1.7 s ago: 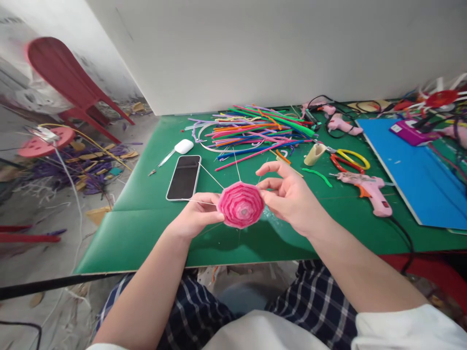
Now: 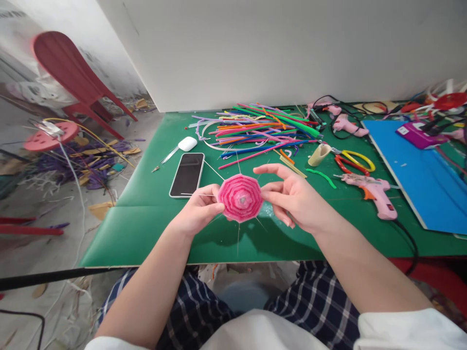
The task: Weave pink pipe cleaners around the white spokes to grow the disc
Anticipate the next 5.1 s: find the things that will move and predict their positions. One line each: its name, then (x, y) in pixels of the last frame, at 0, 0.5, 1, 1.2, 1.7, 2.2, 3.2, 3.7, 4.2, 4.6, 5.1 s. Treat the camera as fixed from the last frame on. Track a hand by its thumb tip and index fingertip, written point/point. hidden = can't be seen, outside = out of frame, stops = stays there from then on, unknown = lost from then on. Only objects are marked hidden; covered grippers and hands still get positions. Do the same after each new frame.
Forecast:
pink woven disc with white spokes: (240, 198) (248, 189) (250, 180) (248, 180) (246, 182) (245, 182) (248, 189) (245, 188) (233, 192) (229, 198) (229, 199)
left hand: (225, 206)/(218, 205) (223, 188)/(230, 196) (236, 192)/(241, 184) (238, 192)/(240, 189) (236, 192)/(237, 191) (236, 192)/(238, 192) (242, 206)/(244, 199) (239, 201)/(239, 191) (215, 178)/(236, 183) (228, 193)/(234, 178) (230, 193)/(233, 186)
right hand: (261, 192)/(255, 174) (259, 183)/(255, 171) (261, 175)/(261, 165) (257, 178)/(259, 167) (255, 180)/(258, 169) (256, 178)/(258, 168) (258, 189)/(258, 167) (254, 194)/(253, 182) (256, 204)/(238, 202) (257, 202)/(235, 201) (264, 179)/(266, 190)

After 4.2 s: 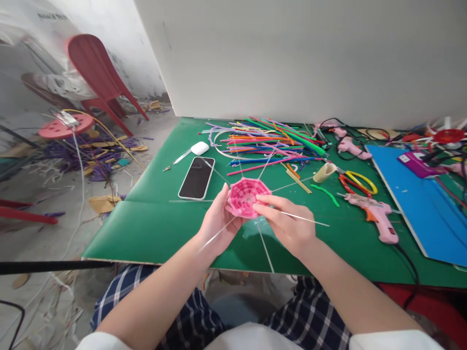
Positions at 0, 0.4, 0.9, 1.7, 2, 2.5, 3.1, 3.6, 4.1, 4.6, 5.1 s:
pink woven disc with white spokes: (247, 198) (242, 204) (241, 205) (249, 217) (248, 215) (248, 218) (248, 217) (261, 184) (255, 188) stops
left hand: (231, 184)/(250, 190) (243, 198)/(247, 185) (243, 199)/(246, 193) (252, 210)/(257, 205) (251, 208)/(256, 203) (253, 213)/(258, 208) (254, 212)/(258, 207) (236, 191)/(242, 185) (242, 196)/(240, 195) (239, 193)/(237, 194) (239, 193)/(233, 188)
right hand: (267, 212)/(251, 208) (267, 210)/(248, 207) (276, 189)/(277, 200) (261, 216)/(278, 226) (261, 213)/(277, 224) (259, 216)/(277, 224) (257, 219)/(261, 229) (267, 190)/(269, 202) (260, 195)/(263, 207) (258, 196)/(260, 207) (257, 197)/(257, 206)

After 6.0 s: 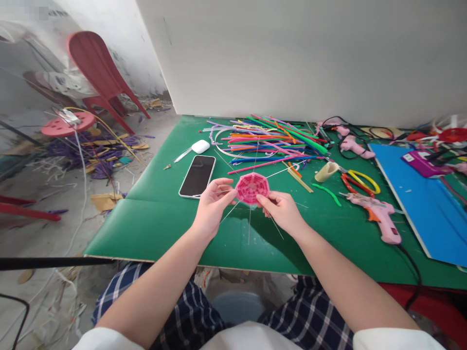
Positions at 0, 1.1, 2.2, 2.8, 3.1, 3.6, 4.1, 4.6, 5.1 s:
left hand: (238, 191)/(233, 183) (239, 193)/(233, 181) (239, 192)/(237, 190) (241, 196)/(239, 193) (240, 195)/(237, 190) (241, 194)/(239, 192) (238, 193)/(236, 193) (239, 194)/(236, 193) (239, 193)/(236, 197)

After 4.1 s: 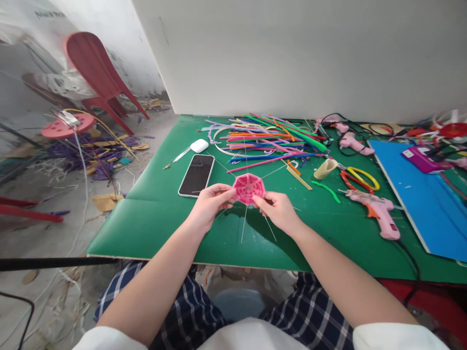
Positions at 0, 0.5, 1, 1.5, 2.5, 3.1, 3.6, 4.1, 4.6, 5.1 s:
pink woven disc with white spokes: (249, 190) (248, 191) (246, 192) (250, 208) (253, 194) (254, 191) (243, 196) (175, 163) (194, 178) (204, 189)
pink pipe cleaner: (255, 165) (255, 165) (255, 165) (255, 165) (255, 165) (255, 165) (255, 165) (252, 165) (243, 143) (203, 166)
left hand: (237, 191)/(234, 191) (238, 192)/(235, 192) (237, 191)/(234, 196) (241, 205)/(238, 208) (234, 196)/(243, 185) (243, 210)/(246, 180) (239, 191)/(237, 183) (169, 160)/(168, 151) (190, 169)/(194, 163) (199, 174)/(203, 171)
right hand: (254, 197)/(256, 208) (254, 198)/(256, 209) (251, 200)/(253, 210) (264, 210)/(268, 216) (256, 194)/(265, 209) (255, 190)/(262, 208) (244, 206)/(249, 215) (258, 163)/(253, 163) (248, 146)/(245, 145) (221, 162)/(215, 165)

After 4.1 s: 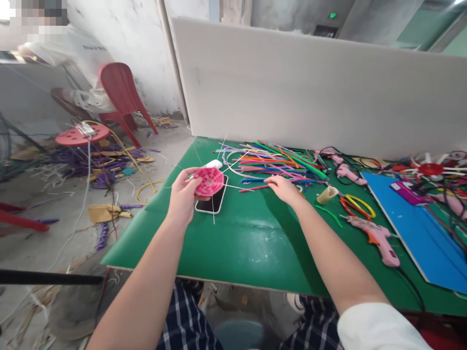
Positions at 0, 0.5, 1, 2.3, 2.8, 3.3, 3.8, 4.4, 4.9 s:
pink woven disc with white spokes: (208, 182) (223, 195) (233, 205) (233, 213) (236, 211) (238, 215) (238, 217) (238, 217) (242, 199)
pink pipe cleaner: (266, 187) (261, 168) (237, 186) (234, 195) (234, 194) (235, 196) (235, 198) (235, 199) hidden
left hand: (205, 179)/(203, 171) (222, 188)/(224, 182) (231, 193)/(233, 190) (233, 195)/(234, 199) (226, 189)/(237, 198) (238, 198)/(241, 203) (242, 203)/(241, 203) (243, 205)/(240, 206) (209, 187)/(215, 181)
right hand: (269, 186)/(264, 185) (264, 170)/(261, 170) (248, 183)/(242, 185) (240, 194)/(234, 194) (239, 193)/(239, 194) (238, 195)/(239, 196) (240, 197)/(241, 197) (241, 201)/(241, 199) (247, 183)/(251, 184)

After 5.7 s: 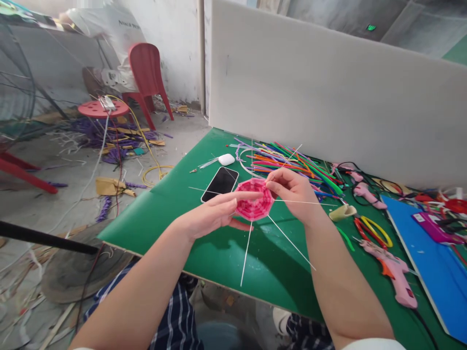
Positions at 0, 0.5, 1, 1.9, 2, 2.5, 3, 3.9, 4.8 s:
pink woven disc with white spokes: (254, 199) (257, 201) (255, 212) (250, 242) (251, 245) (248, 253) (249, 251) (253, 243) (253, 236)
left hand: (239, 202)/(262, 197) (227, 217)/(236, 220) (196, 164)/(201, 167) (260, 222)/(259, 232) (260, 224)/(261, 234) (259, 233)/(254, 242) (258, 227)/(254, 241) (257, 217)/(279, 237) (232, 185)/(270, 213)
right hand: (264, 183)/(267, 185) (271, 186)/(273, 188) (270, 192)/(271, 193) (255, 214)/(258, 216) (255, 215)/(259, 215) (259, 222)/(258, 223) (258, 220)/(267, 208) (259, 214)/(263, 214) (266, 207)/(269, 209)

